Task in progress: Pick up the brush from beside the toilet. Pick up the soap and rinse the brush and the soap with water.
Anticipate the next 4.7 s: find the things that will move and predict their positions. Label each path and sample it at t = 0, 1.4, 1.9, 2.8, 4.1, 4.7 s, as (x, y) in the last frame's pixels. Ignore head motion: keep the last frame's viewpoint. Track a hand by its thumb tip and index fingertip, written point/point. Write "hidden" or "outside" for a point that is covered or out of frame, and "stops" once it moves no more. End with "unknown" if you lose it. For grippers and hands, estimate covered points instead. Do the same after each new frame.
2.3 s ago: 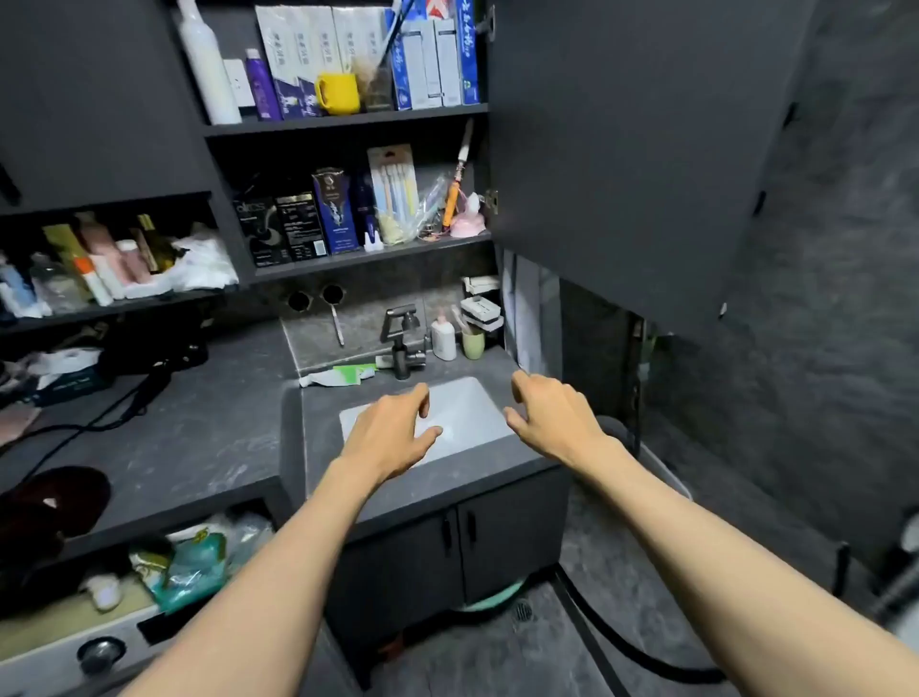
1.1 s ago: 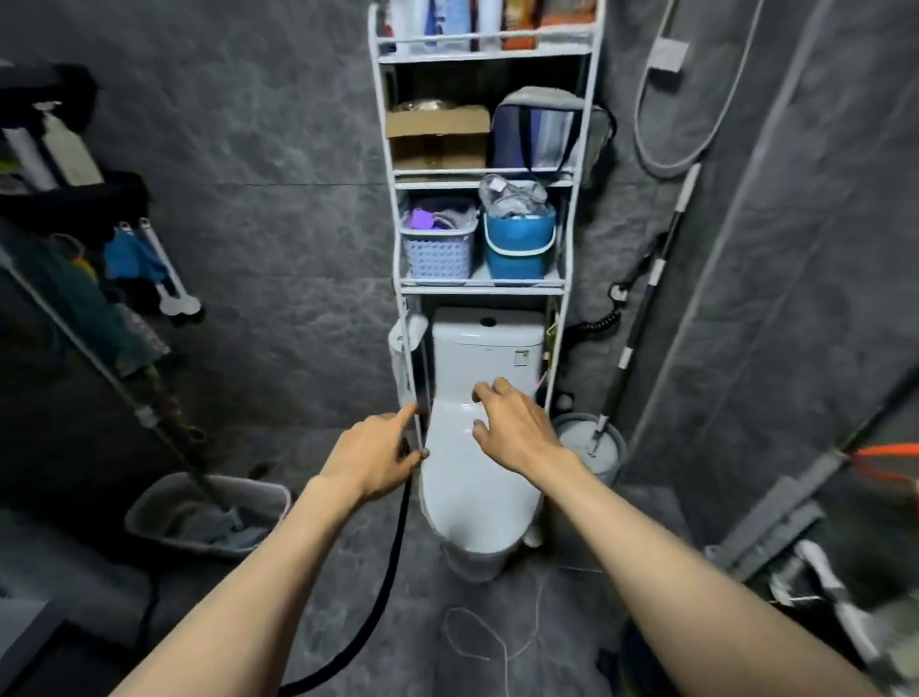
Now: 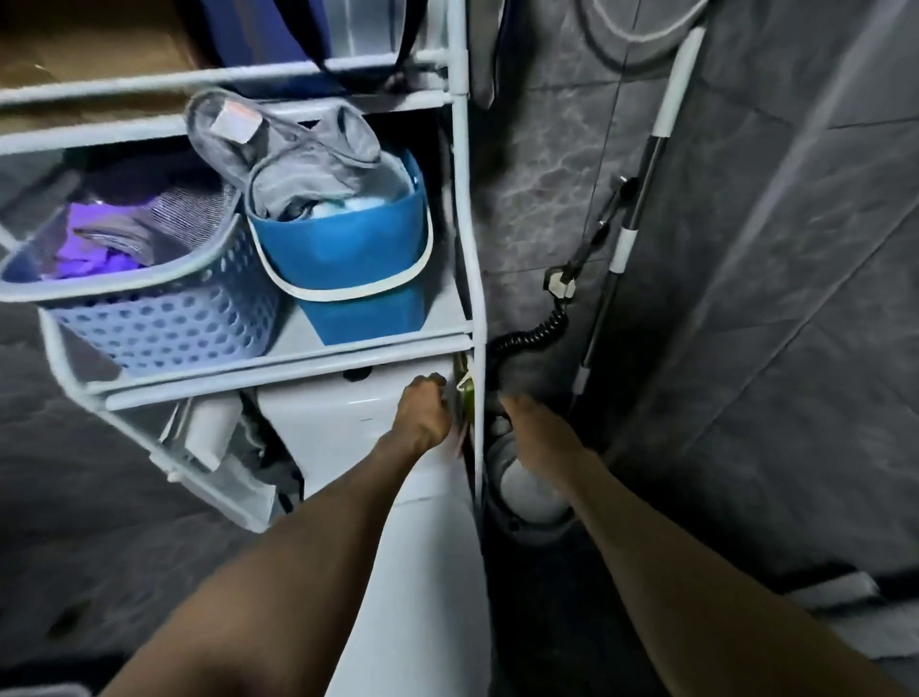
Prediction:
green scrub brush: (467, 395) (437, 590) outside hidden hidden hidden
left hand: (440, 401)/(442, 395) (394, 585)/(406, 580) outside unknown
right hand: (522, 431)/(502, 393) (422, 615)/(414, 589) outside unknown

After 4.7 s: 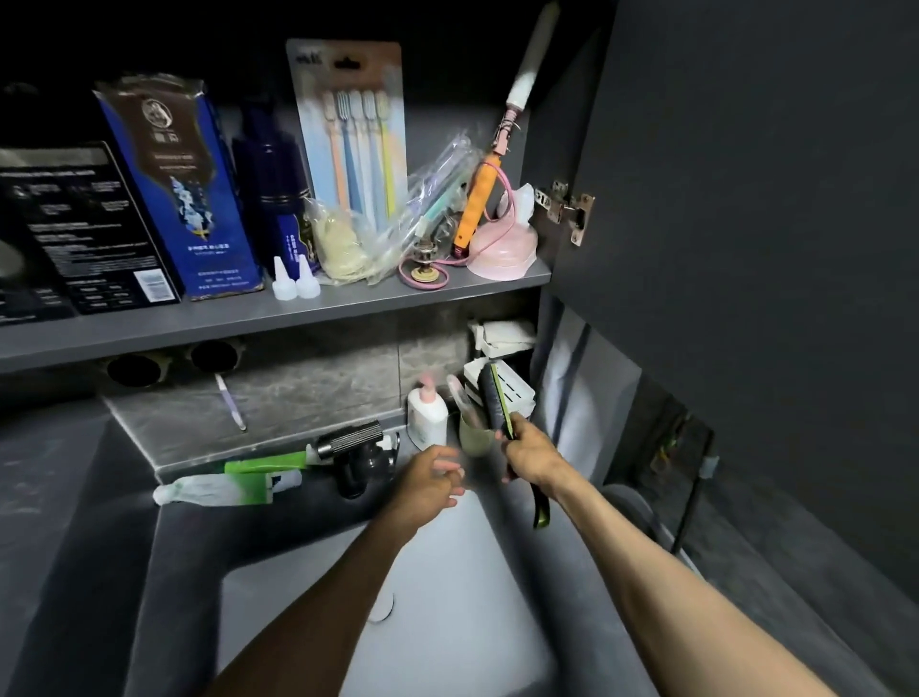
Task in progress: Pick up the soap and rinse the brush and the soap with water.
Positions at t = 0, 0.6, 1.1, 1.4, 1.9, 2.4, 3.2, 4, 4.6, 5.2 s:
green scrub brush: (515, 443) (533, 409) (514, 395) (525, 404) (532, 412) (509, 411) (514, 413) (509, 439) (427, 500) (428, 474)
pink soap bar: hidden hidden hidden hidden (497, 395) (493, 395) (488, 394) (475, 432) (359, 541) (383, 541)
white slotted soap tray: (503, 382) (492, 382) (483, 378) (523, 371) stops
left hand: (452, 476)/(459, 463) (491, 385)/(484, 369) (495, 393)/(475, 371) (496, 407)/(499, 391) (488, 424)/(492, 402) (499, 411)/(482, 383) (492, 416)/(491, 411) (474, 443)/(475, 439) (378, 545)/(354, 515) (382, 526)/(399, 525)
right hand: (506, 438)/(500, 439) (529, 415)/(521, 400) (498, 397)/(495, 386) (513, 405)/(512, 399) (534, 424)/(516, 405) (506, 421)/(498, 402) (507, 420)/(496, 401) (502, 447)/(490, 432) (430, 495)/(401, 467) (419, 461)/(405, 461)

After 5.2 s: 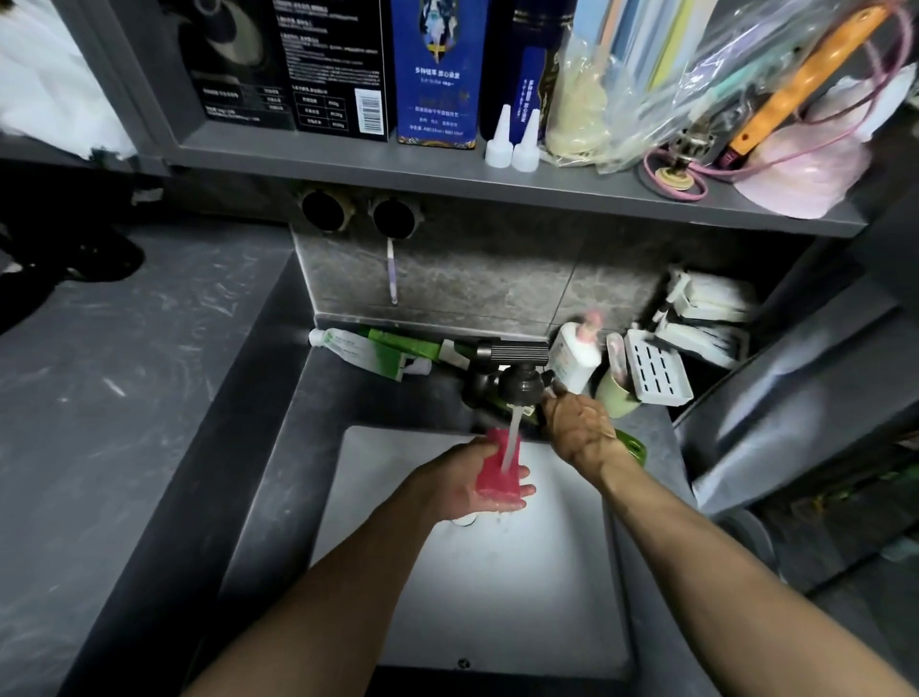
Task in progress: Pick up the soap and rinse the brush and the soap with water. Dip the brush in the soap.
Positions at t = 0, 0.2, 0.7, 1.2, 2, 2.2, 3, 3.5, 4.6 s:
green scrub brush: (563, 418) (567, 413) (546, 416) (514, 545) (545, 438) (559, 429) (543, 500) (546, 427) (451, 579)
pink soap bar: (500, 466) (510, 484) (491, 483) (469, 486) (465, 492) (466, 485) (455, 517) (448, 506) (426, 557)
left hand: (502, 450)/(518, 456) (534, 481)/(531, 474) (510, 474)/(512, 469) (468, 449)/(495, 459) (472, 460)/(478, 468) (469, 450)/(481, 465) (454, 474)/(467, 494) (444, 466)/(455, 487) (415, 518)/(454, 528)
right hand: (559, 400)/(541, 394) (565, 399)/(535, 373) (557, 413)/(550, 410) (509, 536)/(483, 514) (546, 425)/(535, 410) (554, 421)/(547, 406) (545, 502)/(534, 498) (549, 425)/(543, 373) (440, 564)/(442, 559)

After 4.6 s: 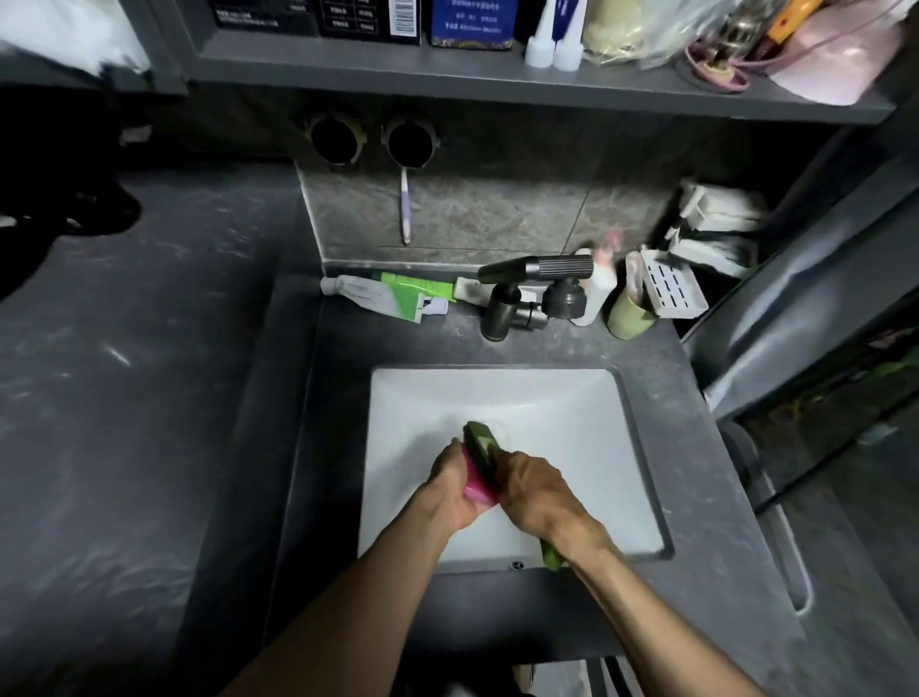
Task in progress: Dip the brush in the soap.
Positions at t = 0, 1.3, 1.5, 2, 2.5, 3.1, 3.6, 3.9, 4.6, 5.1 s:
green scrub brush: (508, 489) (533, 455) (516, 499) (539, 455) (547, 455) (526, 447) (556, 441) (543, 466) (657, 435) (766, 370)
pink soap bar: (477, 476) (492, 451) (474, 428) (469, 432) (476, 409) (483, 433) (507, 449) (503, 426) (560, 398) (655, 312)
left hand: (460, 443)/(498, 449) (494, 428)/(527, 427) (478, 415)/(496, 413) (472, 400)/(486, 402) (477, 384)/(499, 391) (478, 396)/(513, 410) (490, 405)/(538, 422) (489, 387)/(532, 404) (562, 357)/(590, 380) (667, 260)/(697, 290)
right hand: (498, 476)/(496, 474) (529, 458)/(517, 436) (524, 489)/(500, 476) (539, 448)/(520, 422) (550, 441)/(525, 401) (542, 458)/(518, 398) (552, 435)/(539, 408) (550, 469)/(526, 429) (668, 419)/(642, 407) (782, 354)/(758, 331)

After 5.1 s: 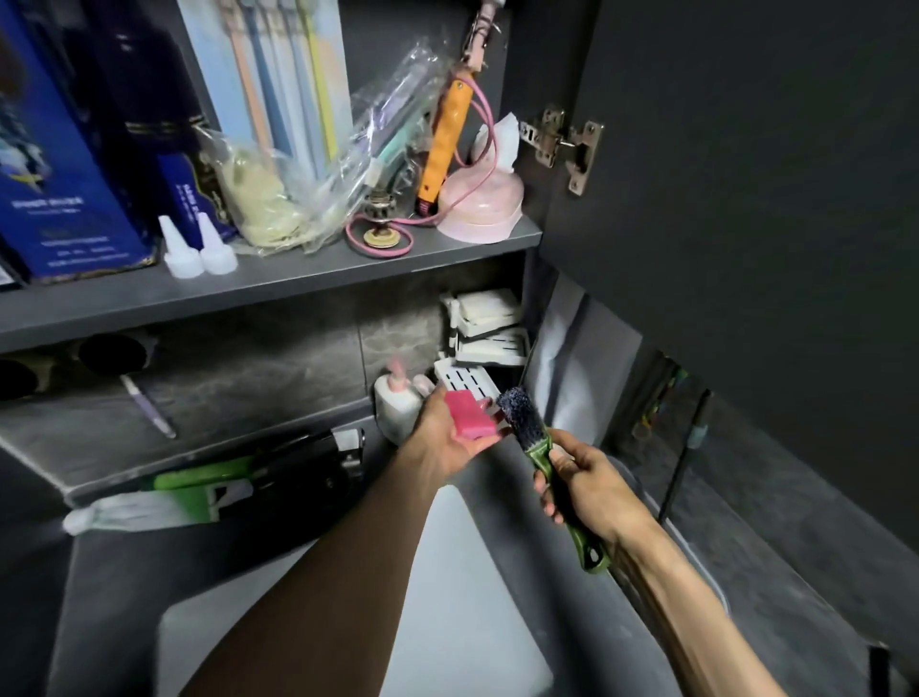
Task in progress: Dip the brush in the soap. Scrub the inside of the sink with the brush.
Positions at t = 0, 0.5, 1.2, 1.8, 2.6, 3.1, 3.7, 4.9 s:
green scrub brush: (549, 471) (535, 493) (338, 675) (301, 618) (347, 597) (262, 610) (348, 577) (269, 595)
pink soap bar: (470, 414) (475, 371) stops
left hand: (443, 380)/(483, 396) (428, 421)/(476, 432) (212, 662)/(211, 685) (222, 689)/outside (221, 688)/outside (221, 683)/outside (221, 683)/outside (215, 680)/outside
right hand: (554, 451)/(529, 434) (536, 471)/(511, 458) (342, 685)/(338, 675) (293, 617)/(305, 616) (344, 601)/(356, 594) (262, 612)/(273, 601) (346, 578)/(358, 567) (266, 595)/(277, 585)

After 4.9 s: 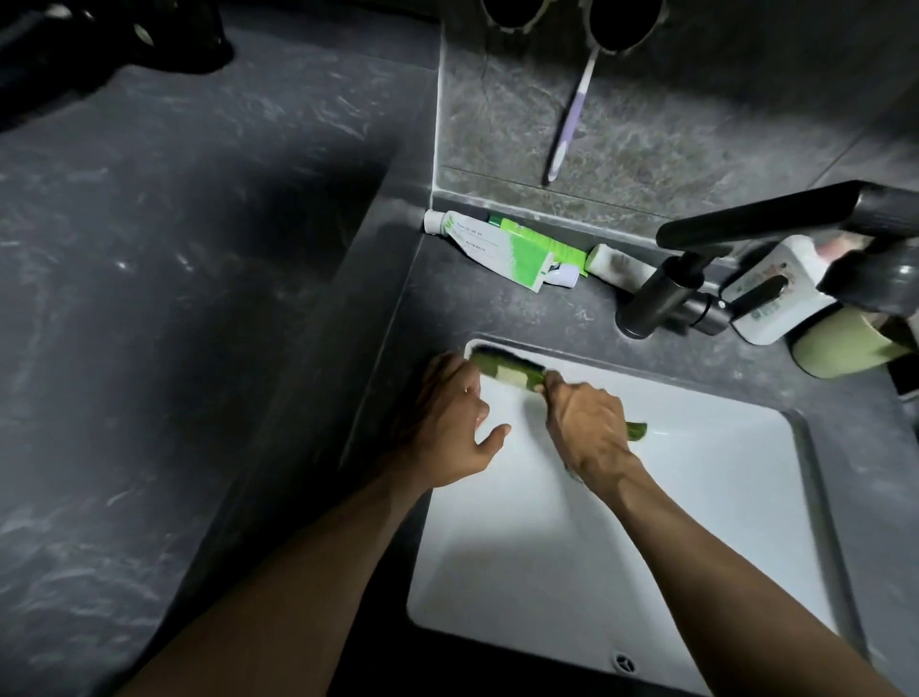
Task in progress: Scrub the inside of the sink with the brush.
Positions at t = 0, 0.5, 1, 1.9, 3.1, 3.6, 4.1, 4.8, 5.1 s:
green scrub brush: (551, 388) (586, 416) (552, 378) (577, 387) (601, 401) (630, 435) (624, 435) (619, 455) (628, 435)
left hand: (508, 423)/(469, 431) (505, 420)/(465, 429) (506, 421)/(465, 427) (505, 424)/(465, 432) (507, 425)/(466, 434) (511, 425)/(467, 432) (503, 450)/(472, 437) (525, 459)/(482, 447) (528, 472)/(485, 451)
right hand: (554, 386)/(557, 384) (589, 410)/(584, 403) (554, 373)/(552, 368) (572, 388)/(577, 383) (600, 405)/(602, 401) (631, 426)/(633, 423) (628, 431)/(631, 438) (624, 443)/(626, 456) (630, 434)/(634, 448)

